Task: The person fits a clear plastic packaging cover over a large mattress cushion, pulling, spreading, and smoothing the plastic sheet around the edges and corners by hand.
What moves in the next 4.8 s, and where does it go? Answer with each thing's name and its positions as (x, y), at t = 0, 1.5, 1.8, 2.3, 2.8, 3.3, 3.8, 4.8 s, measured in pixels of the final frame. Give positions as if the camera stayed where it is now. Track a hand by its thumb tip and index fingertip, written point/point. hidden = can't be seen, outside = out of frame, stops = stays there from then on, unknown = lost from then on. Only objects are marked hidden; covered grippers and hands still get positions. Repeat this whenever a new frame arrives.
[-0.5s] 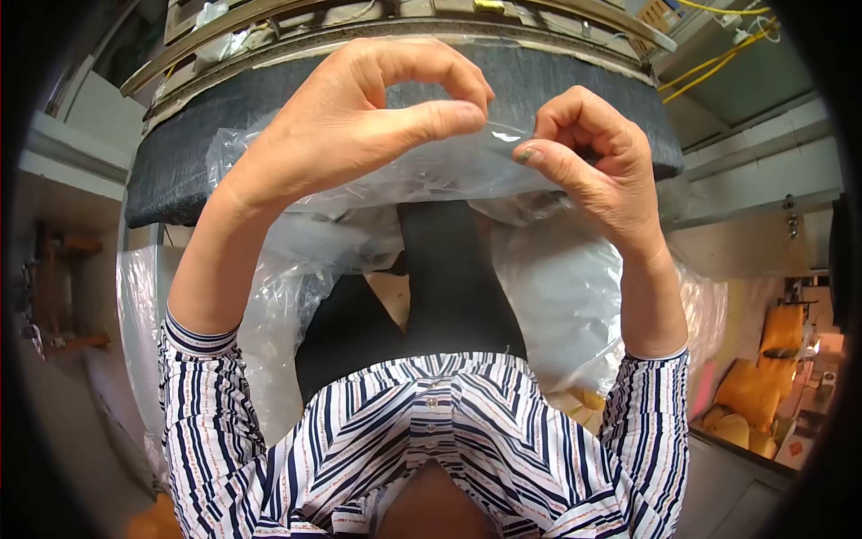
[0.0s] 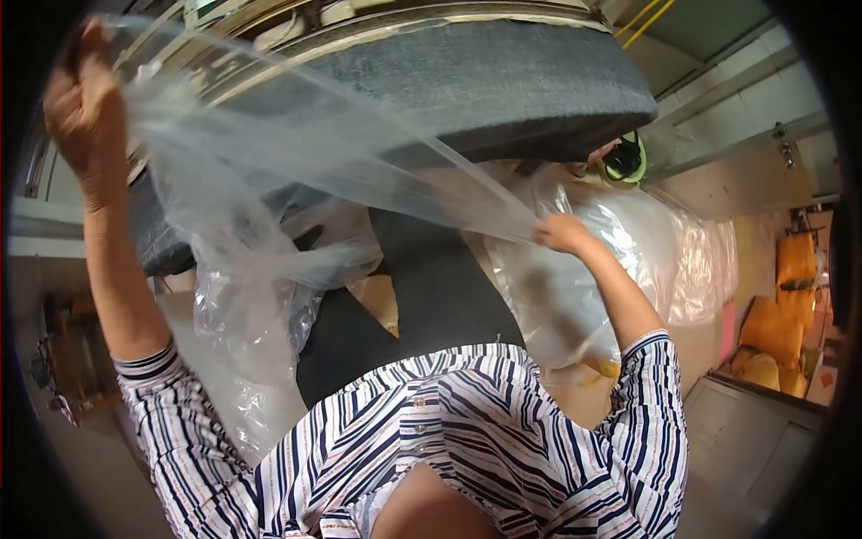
clear plastic cover sheet: (290, 182) hidden (404, 149) (404, 152) (393, 118) (407, 102) stops
clear plastic cover sheet: (586, 276) (586, 276) (586, 276) (602, 269) (633, 271) (613, 294) (658, 276) (300, 333)

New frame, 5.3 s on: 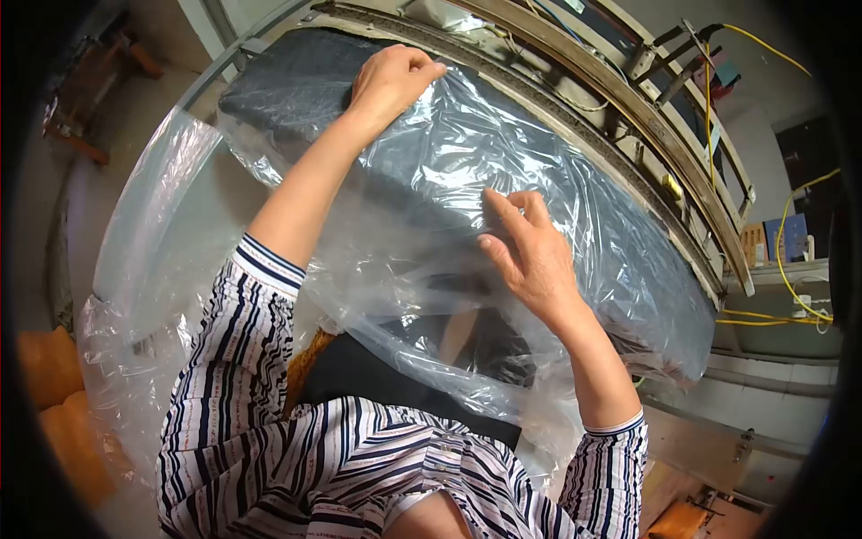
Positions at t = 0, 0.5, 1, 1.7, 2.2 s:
clear plastic cover sheet: (418, 290) (406, 271) (411, 228) (399, 240) (481, 303)
left hand: (442, 71)/(425, 73) (352, 67)/(345, 67) (218, 107)/(214, 109) (218, 73)/(219, 71) (251, 37)/(246, 35)
right hand: (490, 242)/(498, 199) (516, 216)/(516, 224) (599, 238)/(605, 249) (583, 334)/(583, 334) (664, 403)/(663, 400)

